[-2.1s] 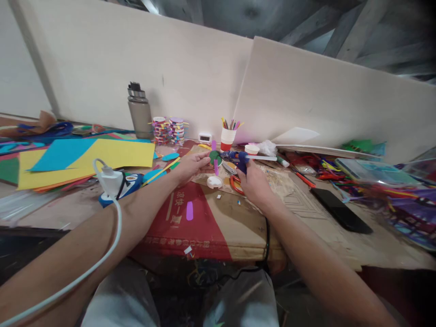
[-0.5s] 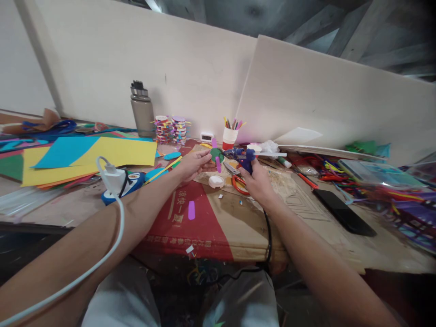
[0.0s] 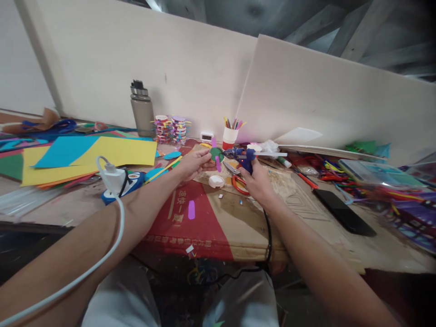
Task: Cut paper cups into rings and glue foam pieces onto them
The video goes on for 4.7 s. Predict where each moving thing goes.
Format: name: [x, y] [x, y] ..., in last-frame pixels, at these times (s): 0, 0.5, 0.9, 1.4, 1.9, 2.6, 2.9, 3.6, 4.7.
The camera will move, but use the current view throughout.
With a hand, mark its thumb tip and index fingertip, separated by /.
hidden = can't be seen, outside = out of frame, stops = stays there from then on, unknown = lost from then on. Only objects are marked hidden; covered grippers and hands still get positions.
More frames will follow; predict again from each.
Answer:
blue hot glue gun: [244, 156] [244, 156] [244, 156] [270, 164] [288, 170] [283, 173] [281, 174] [281, 179] [281, 179]
white paper cup bottom: [217, 182] [217, 182] [217, 182] [217, 182] [217, 182] [217, 182] [217, 182] [214, 181] [228, 154]
left hand: [216, 155]/[219, 154] [215, 155]/[219, 152] [215, 155]/[218, 152] [214, 156]/[218, 153] [215, 158]/[218, 155] [214, 156]/[216, 154] [211, 152]/[211, 152] [211, 150]/[210, 147] [225, 157]/[228, 147]

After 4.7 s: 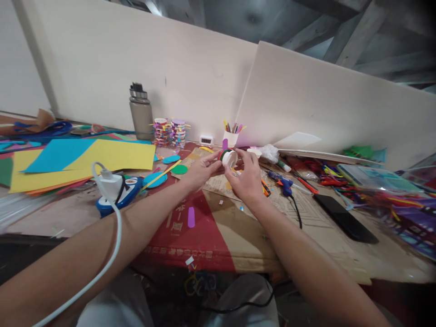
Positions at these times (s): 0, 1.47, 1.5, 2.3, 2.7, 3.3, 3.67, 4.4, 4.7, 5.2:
cup piece with green foam disc and purple strips: [225, 155] [227, 161] [227, 161] [227, 161] [227, 161] [227, 162] [227, 161] [223, 159] [224, 162] [225, 167]
left hand: [226, 162]/[229, 152] [228, 166]/[236, 159] [228, 166]/[236, 159] [227, 170]/[236, 159] [229, 170]/[234, 157] [225, 172]/[234, 158] [226, 171]/[234, 156] [227, 164]/[229, 159] [226, 165]/[229, 161] [223, 167]/[226, 163]
right hand: [227, 166]/[234, 150] [228, 166]/[233, 156] [228, 166]/[233, 156] [228, 166]/[233, 157] [228, 165]/[234, 157] [227, 165]/[233, 159] [226, 165]/[233, 156] [226, 166]/[232, 152] [232, 165]/[231, 157] [234, 160]/[232, 165]

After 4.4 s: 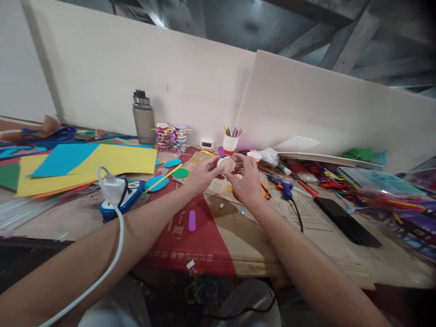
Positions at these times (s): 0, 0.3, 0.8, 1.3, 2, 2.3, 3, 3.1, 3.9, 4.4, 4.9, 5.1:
cup piece with green foam disc and purple strips: [224, 163] [225, 165] [226, 171] [225, 173] [227, 175] [226, 172] [225, 173] [223, 170] [221, 168] [213, 165] [219, 169] [219, 169]
white paper cup bottom: [226, 164] [227, 166] [226, 169] [225, 171] [228, 172] [227, 169] [226, 170] [224, 167] [222, 166] [214, 162] [219, 166] [219, 166]
left hand: [228, 167]/[229, 163] [227, 169]/[230, 165] [224, 170]/[227, 167] [226, 173]/[227, 170] [226, 169]/[228, 172] [225, 165]/[230, 167] [228, 166]/[229, 169] [225, 163]/[227, 167] [223, 166]/[225, 164] [214, 164]/[218, 160] [223, 169]/[224, 164] [225, 170]/[225, 165]
right hand: [227, 170]/[232, 156] [232, 168]/[232, 160] [234, 164]/[233, 168] [228, 170]/[230, 175] [232, 171]/[231, 181] [232, 169]/[230, 166] [228, 178]/[227, 169] [229, 175]/[228, 168] [230, 173]/[231, 173] [242, 175]/[234, 173] [225, 175]/[228, 170] [226, 175]/[229, 170]

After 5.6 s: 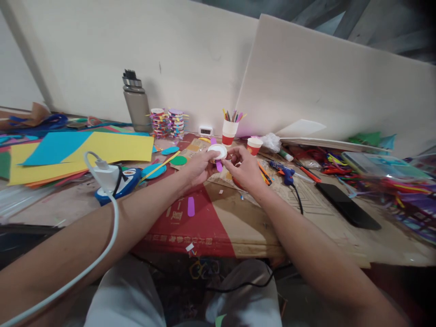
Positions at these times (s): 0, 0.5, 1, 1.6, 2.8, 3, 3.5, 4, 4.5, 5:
cup piece with green foam disc and purple strips: [217, 154] [216, 153] [214, 152] [211, 153] [218, 162] [205, 152] [198, 153] [204, 160] stops
white paper cup bottom: [217, 152] [217, 150] [214, 149] [211, 151] [218, 161] [205, 151] [198, 151] [204, 158] [204, 160] [206, 162]
left hand: [222, 155]/[223, 149] [219, 154]/[221, 151] [219, 153]/[219, 147] [218, 152]/[217, 149] [225, 155]/[222, 158] [211, 145]/[210, 146] [200, 145]/[203, 145] [207, 149]/[207, 150] [208, 151]/[208, 154] [210, 151]/[207, 155]
right hand: [223, 161]/[227, 157] [224, 160]/[227, 156] [227, 158]/[229, 158] [228, 161]/[227, 163] [223, 160]/[227, 164] [239, 150]/[238, 153] [266, 149]/[260, 148] [242, 151]/[243, 160] [242, 126]/[239, 128] [233, 113]/[230, 112]

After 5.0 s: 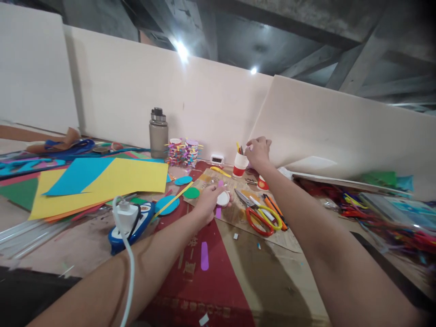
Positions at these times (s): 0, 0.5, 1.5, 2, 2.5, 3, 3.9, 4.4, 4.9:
cup piece with green foam disc and purple strips: [221, 199] [222, 200] [218, 196] [224, 201] [234, 206] [237, 206] stops
white paper cup bottom: [223, 198] [223, 199] [221, 196] [227, 200] [236, 205] [240, 206] stops
teal pen: hidden hidden [254, 151] [243, 185] [276, 200] [271, 206] stops
left hand: [227, 187]/[225, 191] [227, 187]/[225, 189] [226, 185]/[223, 187] [234, 188]/[231, 189] [245, 193]/[243, 192] [245, 197]/[246, 191] stops
right hand: [249, 148]/[246, 147] [244, 150]/[242, 150] [256, 135]/[258, 128] [247, 185]/[250, 174] [250, 189]/[250, 188] [246, 191]/[248, 190] [244, 193]/[245, 193] stops

